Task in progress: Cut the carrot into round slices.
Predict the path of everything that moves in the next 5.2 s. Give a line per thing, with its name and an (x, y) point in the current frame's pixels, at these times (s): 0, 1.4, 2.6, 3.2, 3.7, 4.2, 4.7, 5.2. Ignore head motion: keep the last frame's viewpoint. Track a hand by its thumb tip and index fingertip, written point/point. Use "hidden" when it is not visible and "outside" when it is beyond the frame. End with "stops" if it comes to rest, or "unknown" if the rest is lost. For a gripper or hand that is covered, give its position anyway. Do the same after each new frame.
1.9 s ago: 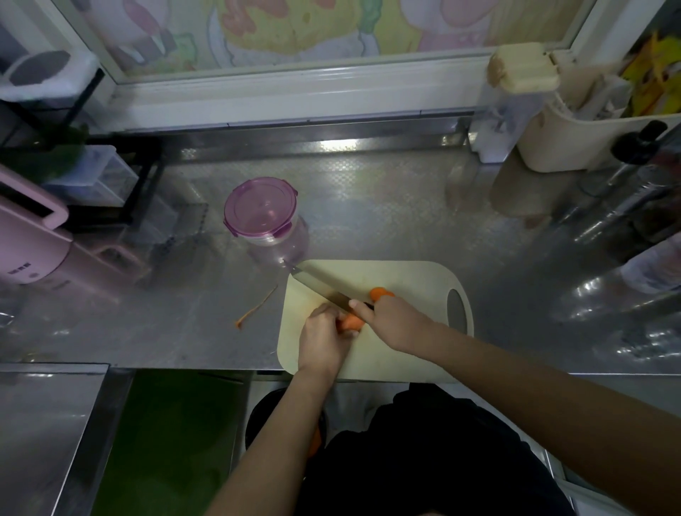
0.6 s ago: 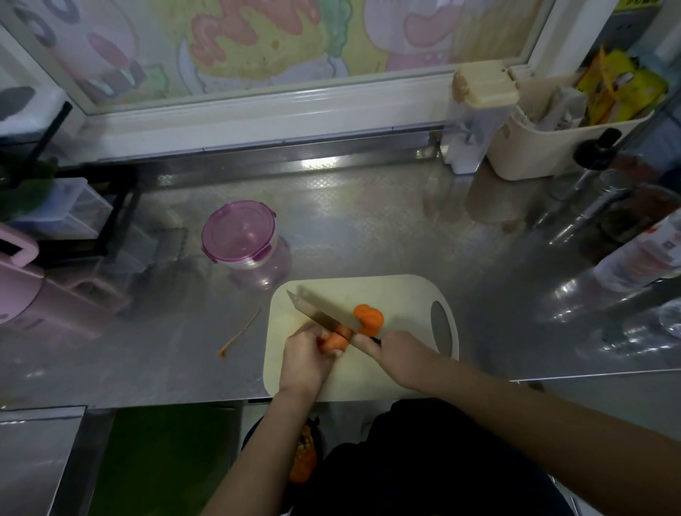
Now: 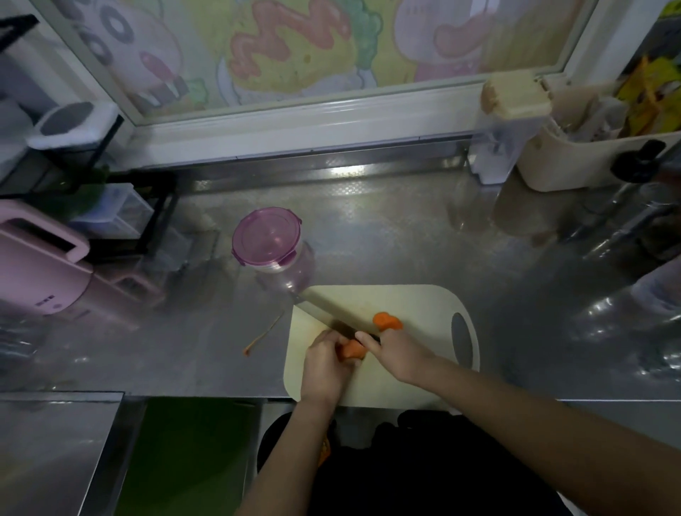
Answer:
kitchen knife with black handle: (336, 323) (336, 322) (344, 323) (357, 308) (351, 318) (352, 324) (353, 325) (341, 314)
left hand: (358, 360)/(350, 346) (359, 355)/(353, 348) (359, 359)/(354, 350) (363, 366)/(351, 340) (351, 347)/(346, 331) stops
right hand: (359, 330)/(370, 348) (357, 330)/(370, 341) (369, 344)/(370, 339) (379, 324)/(391, 352) (378, 335)/(395, 370) (378, 342)/(397, 380) (381, 345)/(395, 377) (356, 326)/(369, 331)

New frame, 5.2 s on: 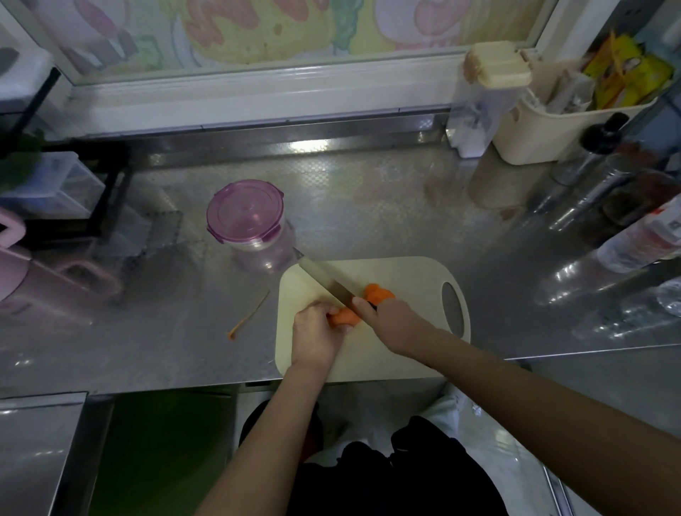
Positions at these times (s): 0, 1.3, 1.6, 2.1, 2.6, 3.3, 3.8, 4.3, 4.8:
kitchen knife with black handle: (335, 288) (330, 288) (332, 288) (364, 312) (341, 290) (349, 293) (342, 293) (329, 287) (357, 308)
right hand: (354, 299)/(365, 304) (350, 296)/(365, 307) (351, 295)/(365, 307) (394, 326)/(410, 358) (366, 301)/(374, 317) (379, 306)/(400, 343) (367, 300)/(378, 319) (349, 292)/(360, 307) (394, 321)/(399, 342)

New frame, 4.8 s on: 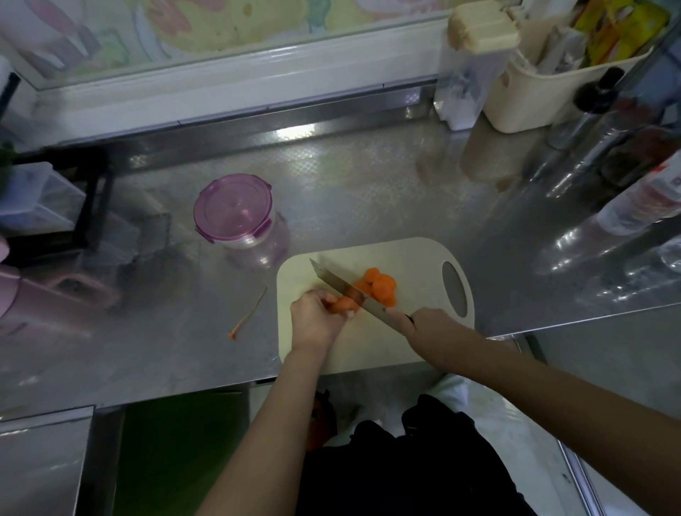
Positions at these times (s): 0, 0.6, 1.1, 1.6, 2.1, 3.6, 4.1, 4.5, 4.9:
kitchen knife with black handle: (358, 297) (327, 278) (342, 277) (337, 283) (323, 277) (329, 283) (331, 283) (346, 279) (351, 286)
right hand: (395, 307)/(403, 327) (351, 284)/(352, 297) (373, 285)/(393, 315) (373, 326)/(380, 304) (359, 288)/(356, 257) (362, 306)/(360, 286) (356, 292)/(359, 295) (381, 291)/(393, 320) (382, 302)/(411, 326)

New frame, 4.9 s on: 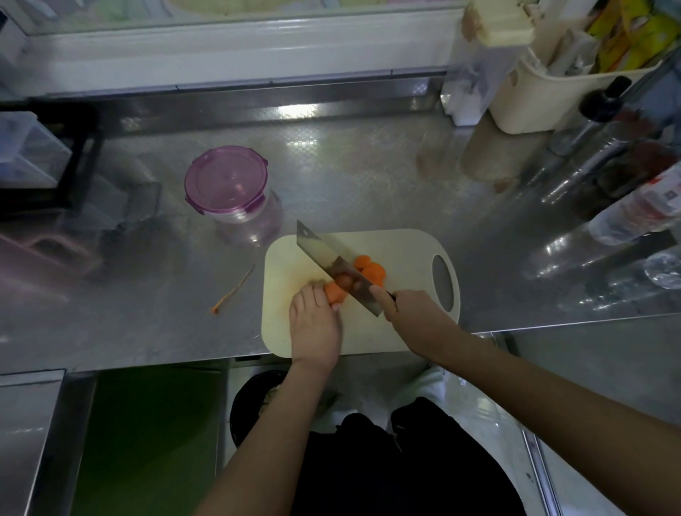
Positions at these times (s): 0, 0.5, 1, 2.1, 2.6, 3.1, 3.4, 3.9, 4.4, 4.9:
kitchen knife with black handle: (340, 269) (338, 275) (326, 270) (349, 288) (345, 287) (323, 272) (335, 264) (338, 261) (336, 273) (328, 274)
left hand: (331, 303)/(319, 287) (333, 304)/(318, 288) (333, 307)/(321, 298) (336, 297)/(322, 286) (338, 296)/(325, 287) (340, 317)/(325, 315) (339, 297)/(326, 280) (331, 301)/(320, 283) (333, 304)/(323, 288) (332, 306)/(325, 292)
right hand: (370, 286)/(397, 314) (381, 306)/(379, 296) (372, 301)/(343, 268) (398, 322)/(369, 284) (398, 321)/(369, 288) (349, 291)/(362, 310) (360, 273)/(357, 285) (367, 273)/(387, 311) (368, 286)/(384, 313) (380, 306)/(370, 256)

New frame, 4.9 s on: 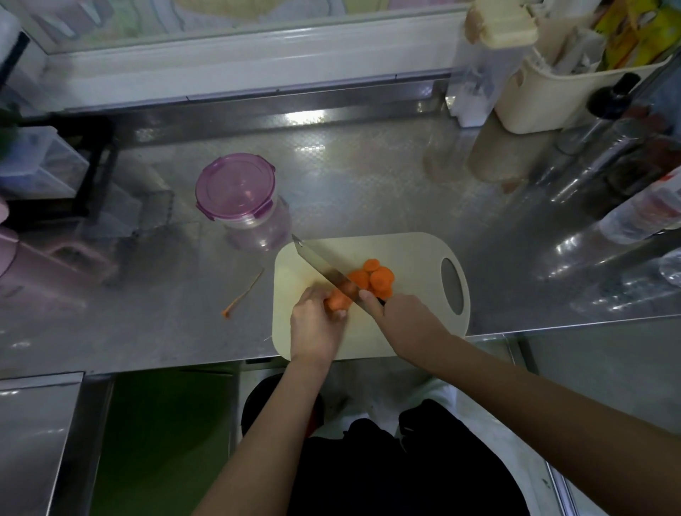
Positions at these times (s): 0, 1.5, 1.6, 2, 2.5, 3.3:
kitchen knife with black handle: (335, 277) (336, 275) (336, 275) (323, 271) (318, 268) (336, 284)
right hand: (388, 308)/(376, 258) (366, 295)/(385, 319) (378, 301)/(378, 276) (365, 297)/(347, 258) (359, 296)/(331, 262) (379, 303)/(380, 297)

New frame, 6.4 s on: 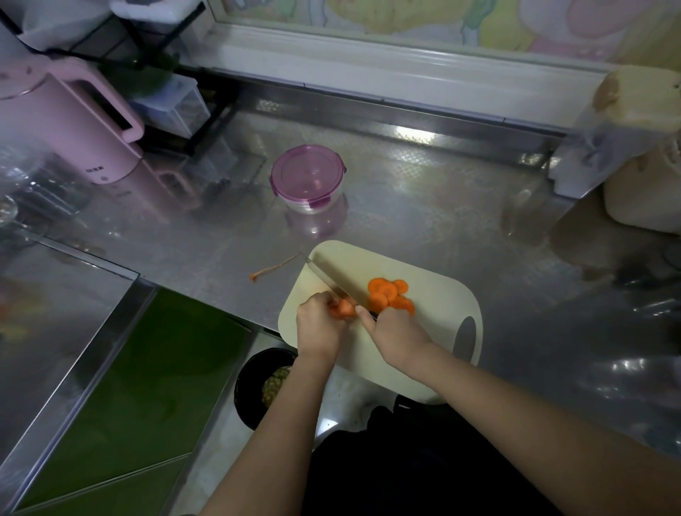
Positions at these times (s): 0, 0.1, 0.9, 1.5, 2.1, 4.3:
kitchen knife with black handle: (339, 290) (335, 288) (343, 269) (347, 287) (344, 289) (330, 285)
right hand: (360, 306)/(370, 323) (351, 304)/(364, 321) (369, 277)/(397, 310) (375, 298)/(393, 333) (374, 304)/(378, 330) (356, 301)/(358, 309)

